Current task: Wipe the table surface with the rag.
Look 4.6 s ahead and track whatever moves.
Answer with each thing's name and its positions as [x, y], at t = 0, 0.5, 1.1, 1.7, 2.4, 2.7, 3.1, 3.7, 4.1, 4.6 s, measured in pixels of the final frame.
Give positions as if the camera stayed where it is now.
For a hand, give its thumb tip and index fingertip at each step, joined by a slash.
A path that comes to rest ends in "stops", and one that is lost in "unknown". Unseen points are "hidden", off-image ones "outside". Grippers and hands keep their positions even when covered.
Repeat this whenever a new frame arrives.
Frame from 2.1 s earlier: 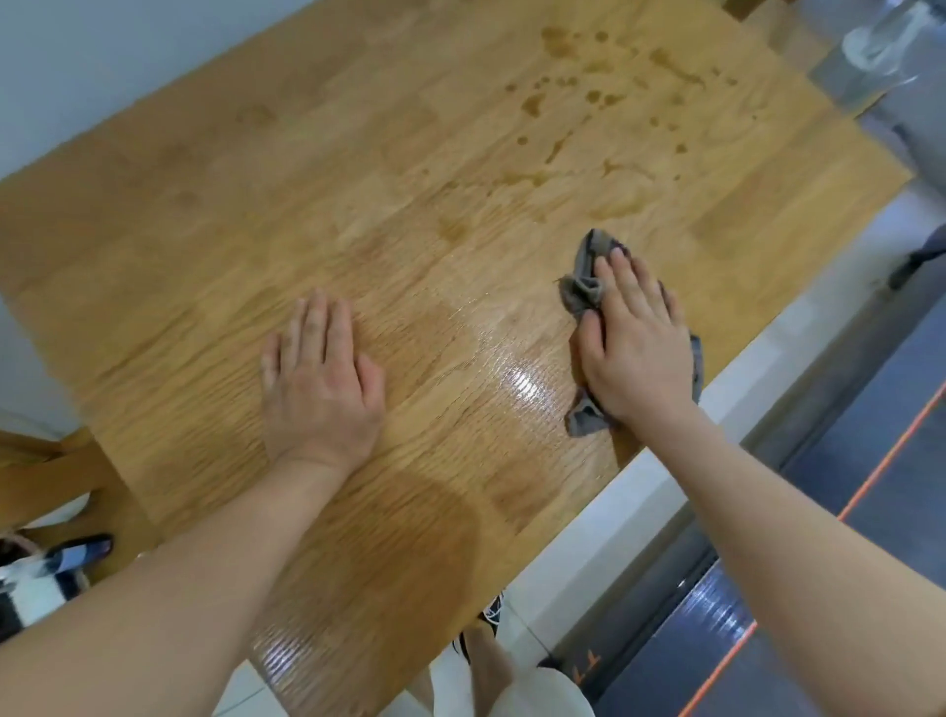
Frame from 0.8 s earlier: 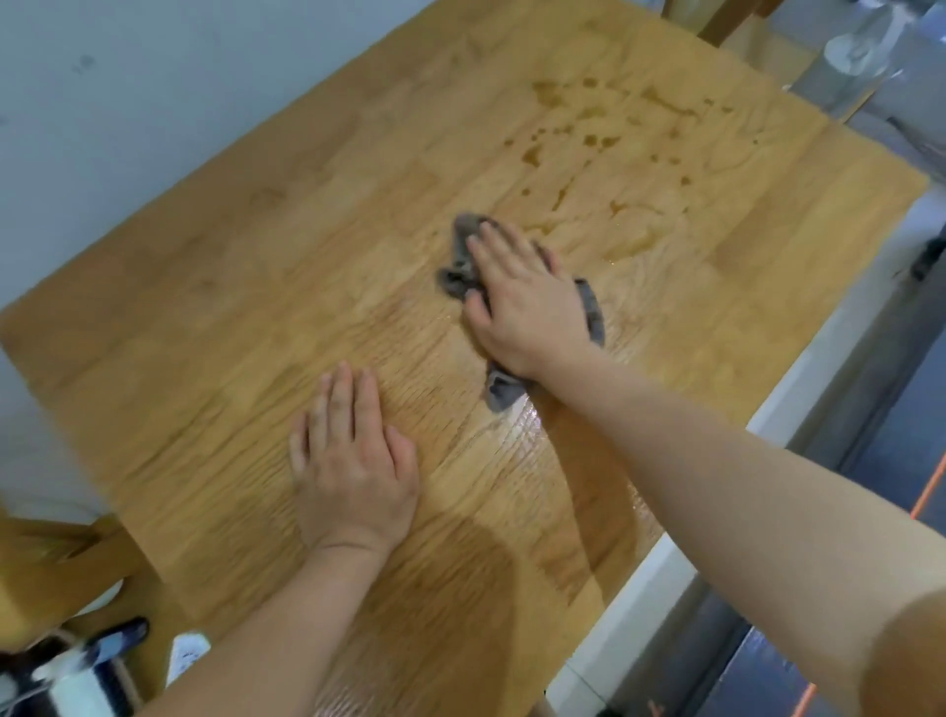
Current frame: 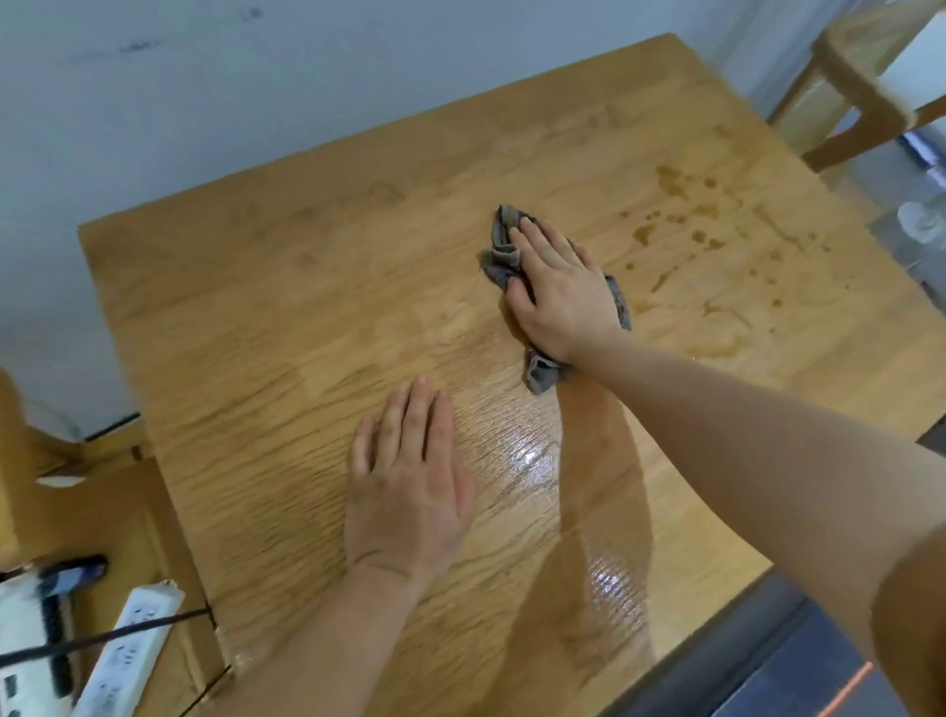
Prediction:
gray rag: [551, 299] [559, 449] [531, 402] [512, 303] [428, 206] [449, 170] [405, 197] [475, 210] [533, 203] [651, 414]
left hand: [454, 452]/[436, 397] [452, 455]/[434, 403] [448, 462]/[434, 411] [452, 459]/[438, 406] [429, 294]/[383, 266] [427, 304]/[384, 274] [426, 305]/[386, 277] [425, 306]/[386, 276] [423, 301]/[385, 271] [422, 315]/[395, 277]
right hand: [514, 276]/[517, 229] [521, 480]/[474, 439] [486, 410]/[453, 369] [470, 302]/[460, 259] [388, 199]/[370, 160] [406, 161]/[394, 128] [361, 187]/[340, 155] [443, 197]/[431, 164] [503, 192]/[491, 164] [617, 417]/[590, 366]

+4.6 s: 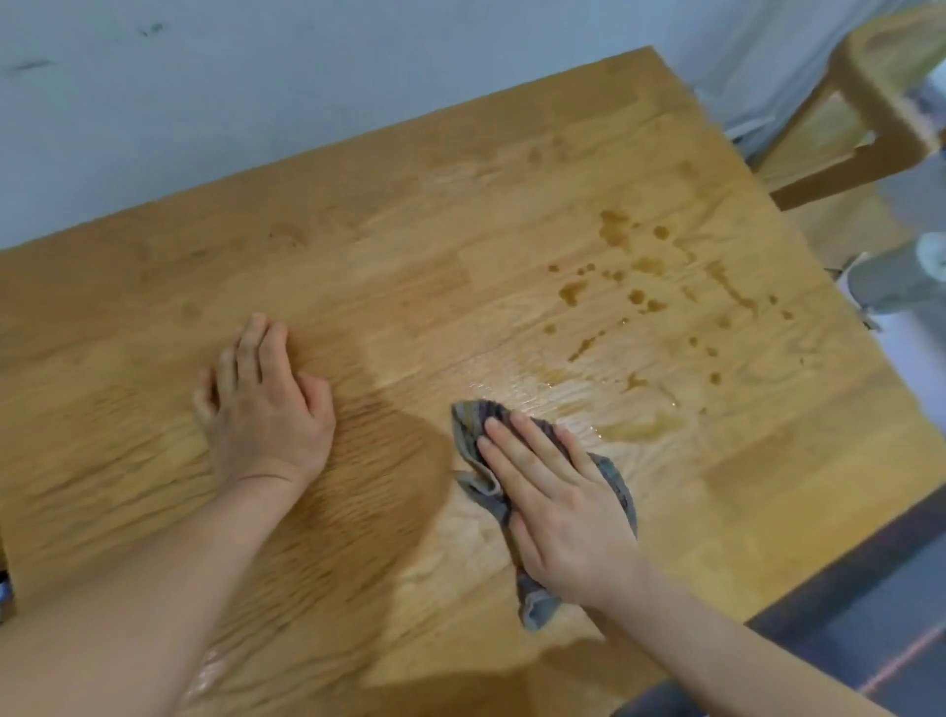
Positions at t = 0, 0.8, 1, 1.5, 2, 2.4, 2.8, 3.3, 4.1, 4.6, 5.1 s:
gray rag: [544, 500] [721, 512] [611, 534] [627, 552] [706, 476] [557, 371] [658, 458] [781, 464] [628, 532] [653, 449] [716, 395]
left hand: [304, 376]/[280, 331] [476, 429]/[452, 366] [492, 434]/[457, 368] [495, 440]/[459, 372] [496, 436]/[451, 374] [492, 436]/[452, 376] [488, 436]/[452, 374] [492, 436]/[457, 372] stops
right hand: [507, 501]/[487, 438] [714, 485]/[760, 441] [575, 511]/[590, 447] [598, 534]/[594, 469] [683, 452]/[703, 402] [526, 362]/[520, 315] [615, 446]/[602, 391] [774, 443]/[805, 408] [589, 513]/[585, 454] [620, 428]/[629, 378] [693, 371]/[715, 329]

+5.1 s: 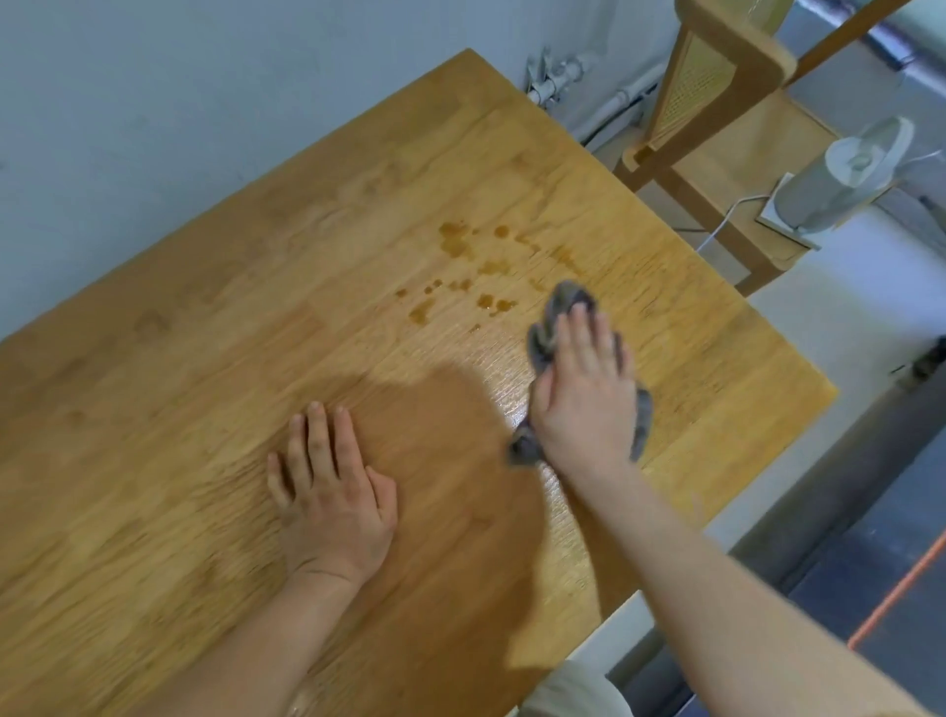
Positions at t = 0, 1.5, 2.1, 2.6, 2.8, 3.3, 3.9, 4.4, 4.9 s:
gray rag: [579, 378] [586, 348] [358, 342] [337, 333] [262, 263] [271, 216] [302, 221] [369, 283] [460, 367]
left hand: [370, 472]/[337, 418] [354, 467]/[337, 413] [350, 470]/[329, 419] [271, 382]/[249, 350] [272, 384]/[248, 354] [276, 384]/[260, 355] [276, 390]/[273, 373] [274, 388]/[267, 372] [282, 390]/[267, 352]
right hand: [550, 362]/[570, 314] [569, 332]/[586, 291] [314, 343]/[309, 298] [278, 340]/[273, 302] [199, 271]/[193, 242] [212, 214]/[200, 193] [255, 228]/[251, 195] [322, 293]/[309, 262] [416, 373]/[399, 337]

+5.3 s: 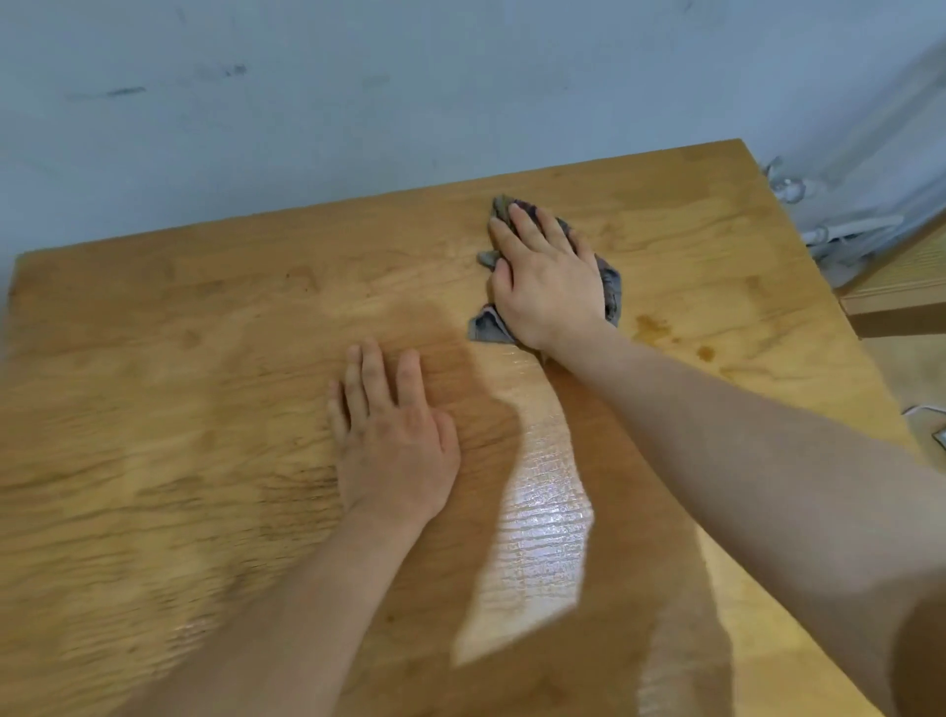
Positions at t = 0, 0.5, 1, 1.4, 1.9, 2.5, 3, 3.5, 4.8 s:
gray rag: [547, 275] [532, 340] [548, 407] [547, 452] [650, 456] [639, 450] [593, 397] [595, 390] [671, 335]
left hand: [426, 404]/[403, 353] [425, 404]/[406, 359] [423, 405]/[406, 361] [426, 409]/[407, 361] [508, 410]/[489, 348] [534, 423]/[506, 365] [528, 424]/[503, 368] [529, 425]/[508, 377] [526, 424]/[508, 375]
right hand: [501, 260]/[494, 222] [495, 335]/[467, 302] [504, 393]/[496, 350] [503, 433]/[501, 385] [610, 435]/[617, 382] [593, 437]/[575, 387] [545, 388]/[528, 344] [549, 384]/[532, 341] [627, 320]/[625, 276]

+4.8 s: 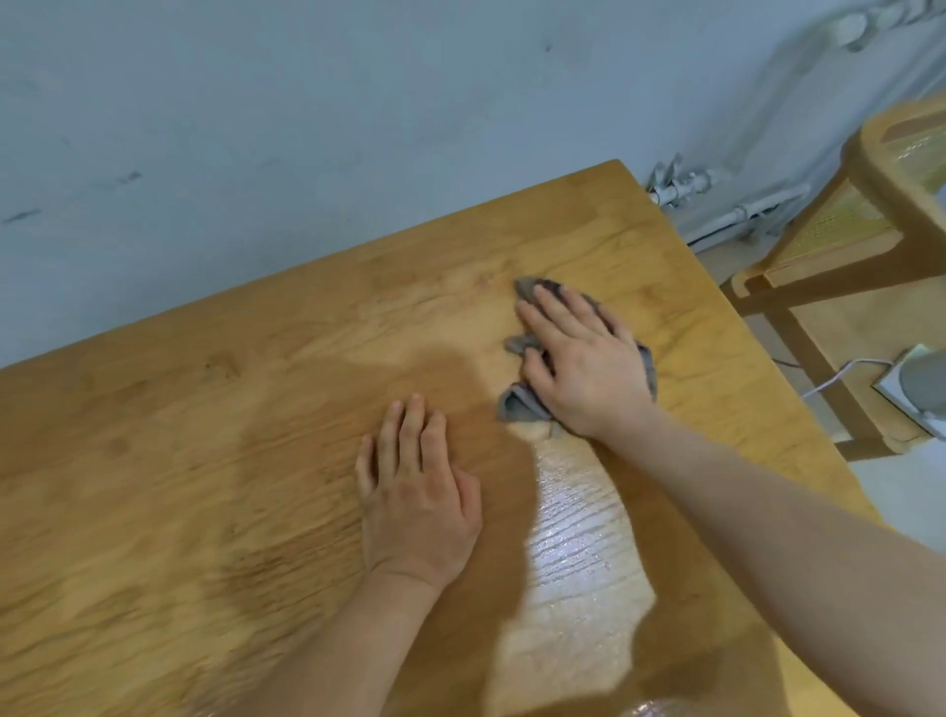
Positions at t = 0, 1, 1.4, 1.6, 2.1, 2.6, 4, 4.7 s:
gray rag: [578, 355] [450, 319] [495, 253] [396, 303] [469, 293] [611, 238] [670, 299] [685, 340]
left hand: [453, 466]/[433, 420] [393, 388]/[370, 342] [392, 387]/[373, 352] [394, 393]/[373, 368] [393, 389]/[376, 355] [399, 390]/[386, 350] [529, 370]/[500, 322] [522, 368]/[502, 321]
right hand: [535, 349]/[529, 306] [403, 322]/[383, 289] [453, 240]/[448, 206] [348, 310]/[324, 290] [429, 295]/[420, 259] [580, 219]/[587, 186] [632, 290]/[631, 253] [649, 330]/[644, 293]

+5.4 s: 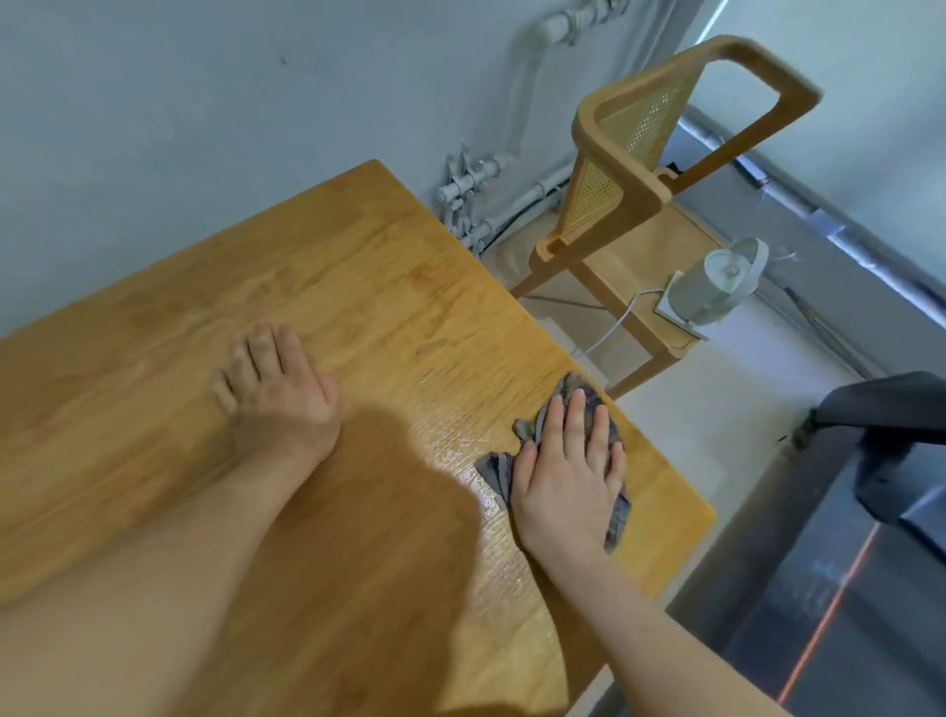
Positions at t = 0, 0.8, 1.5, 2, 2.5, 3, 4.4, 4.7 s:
gray rag: [562, 461] [629, 466] [552, 361] [494, 309] [420, 232] [438, 250] [663, 496] [609, 550]
left hand: [313, 375]/[284, 337] [514, 528]/[504, 464] [444, 341]/[444, 304] [440, 338]/[429, 304] [437, 338]/[426, 304] [435, 339]/[428, 309] [481, 474]/[474, 428] [489, 564]/[488, 504]
right hand: [534, 439]/[561, 401] [615, 427]/[620, 420] [533, 315]/[548, 344] [459, 268]/[481, 280] [396, 197]/[417, 209] [417, 249]/[408, 223] [647, 482]/[656, 435] [573, 553]/[602, 504]

